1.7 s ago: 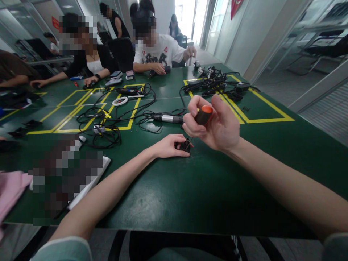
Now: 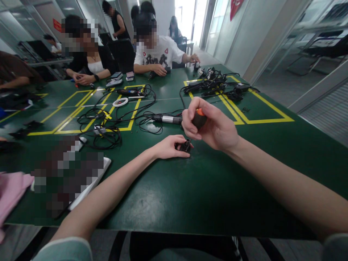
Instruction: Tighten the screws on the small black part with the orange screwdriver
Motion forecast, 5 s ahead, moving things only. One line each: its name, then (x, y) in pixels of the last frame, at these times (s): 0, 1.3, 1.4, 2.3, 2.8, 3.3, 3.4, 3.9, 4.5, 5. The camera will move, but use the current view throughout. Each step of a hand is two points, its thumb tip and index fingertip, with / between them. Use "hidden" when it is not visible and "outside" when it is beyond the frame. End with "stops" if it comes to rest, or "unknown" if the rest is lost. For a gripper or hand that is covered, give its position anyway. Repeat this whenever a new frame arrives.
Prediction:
left hand: (191, 158)/(193, 151) (192, 158)/(193, 151) (192, 158)/(193, 151) (192, 157)/(192, 149) (190, 155)/(189, 150) (190, 155)/(188, 150) (190, 156)/(188, 150) (183, 148)/(189, 144) (184, 153)/(189, 147) (186, 153)/(188, 148)
right hand: (201, 100)/(194, 119) (207, 89)/(197, 122) (209, 92)/(197, 119) (204, 89)/(204, 125) (202, 95)/(200, 122) (204, 102)/(197, 120) (205, 96)/(197, 125) (207, 98)/(196, 119) (205, 100)/(195, 119) (209, 98)/(195, 122)

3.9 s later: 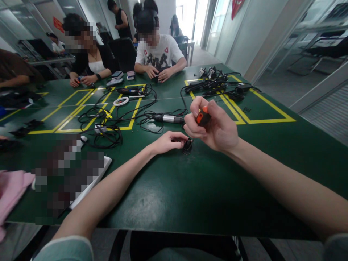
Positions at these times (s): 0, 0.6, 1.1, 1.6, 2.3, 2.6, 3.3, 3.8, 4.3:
left hand: (183, 147)/(190, 144) (185, 152)/(190, 146) (187, 153)/(189, 148) stops
right hand: (210, 97)/(197, 118) (208, 99)/(197, 118) (212, 97)/(197, 121) (212, 91)/(196, 119) (206, 93)/(195, 123) (213, 90)/(197, 121) (206, 90)/(197, 121) stops

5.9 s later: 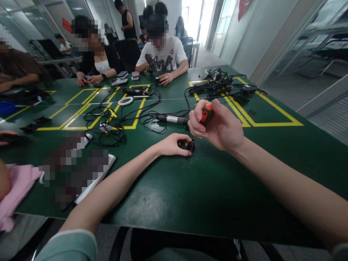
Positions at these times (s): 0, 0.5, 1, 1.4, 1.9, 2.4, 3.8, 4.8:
orange and black screwdriver: (206, 117) (205, 121) (206, 120) (206, 119) (208, 118) (208, 119) (208, 109) (206, 113)
right hand: (212, 94)/(201, 120) (212, 101)/(200, 120) (224, 93)/(201, 122) (218, 90)/(201, 127) (216, 90)/(203, 128) (220, 90)/(205, 130) (191, 117)/(202, 114) (194, 130)/(194, 121)

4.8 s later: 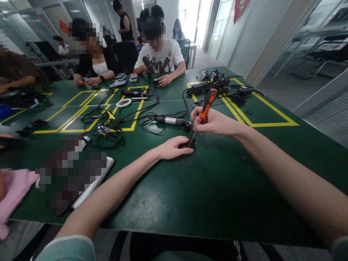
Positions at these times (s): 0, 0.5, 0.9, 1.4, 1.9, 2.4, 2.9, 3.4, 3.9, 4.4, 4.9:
orange and black screwdriver: (204, 114) (203, 114) (202, 115) (203, 112) (210, 107) (208, 109) (200, 113) (199, 113) (212, 103) (207, 116) (209, 147)
small black part: (189, 144) (188, 145) (189, 144) (188, 145) (189, 144) (177, 149) (166, 144) (169, 146) (176, 138) (187, 155) (185, 125)
round metal gear with shaft: hidden hidden hidden hidden hidden (172, 149) (169, 148) (167, 146) (173, 143) (182, 150) (190, 157)
left hand: (193, 152)/(194, 149) (194, 152)/(194, 149) (194, 152)/(195, 149) (194, 152)/(196, 149) (196, 150)/(185, 152) (185, 139)/(172, 154) (176, 142)/(161, 147) (177, 145)/(165, 147) (182, 134)/(172, 144) (193, 165)/(191, 156) (188, 133)/(188, 132)
right hand: (193, 131)/(193, 122) (188, 129)/(192, 120) (189, 135)/(196, 128) (190, 112)/(196, 128) (193, 110)/(204, 113) (189, 105)/(201, 110) (182, 118)/(194, 120) (184, 118)/(194, 120) (199, 106)/(213, 110) (193, 120)/(208, 123) (198, 149)/(207, 148)

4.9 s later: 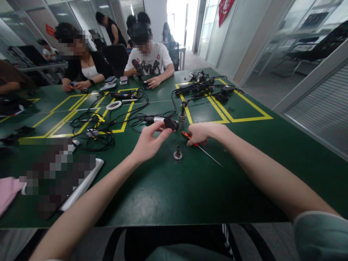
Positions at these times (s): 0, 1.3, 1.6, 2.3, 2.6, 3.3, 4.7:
small black part: (170, 124) (185, 141) (184, 141) (185, 145) (185, 147) (207, 136) outside
round metal gear with shaft: (178, 154) (178, 154) (178, 154) (178, 154) (178, 154) (203, 139) hidden
left hand: (173, 131)/(174, 130) (171, 139)/(170, 142) (133, 130)/(134, 132) (145, 132)/(147, 133) (166, 136)/(168, 136) (170, 143)/(173, 143) (170, 143)/(173, 143)
right hand: (187, 146)/(194, 145) (185, 148)/(184, 143) (185, 149)/(184, 143) (184, 159)/(178, 144) (179, 168)/(174, 147) (194, 146)/(198, 142) (336, 139)/outside

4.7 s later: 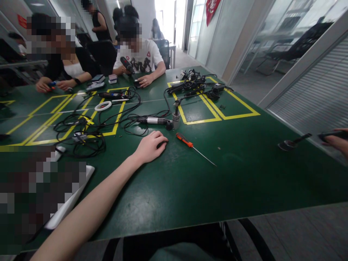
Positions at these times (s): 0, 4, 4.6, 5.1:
small black part with round base: (291, 143) (270, 139) (173, 143) (172, 145)
left hand: (165, 143)/(167, 143) (161, 139)/(162, 140) (173, 148)/(172, 150) (169, 148)/(169, 150)
right hand: (315, 132)/(331, 137) (259, 140)/(262, 139) (168, 153)/(170, 151) (163, 153)/(164, 150)

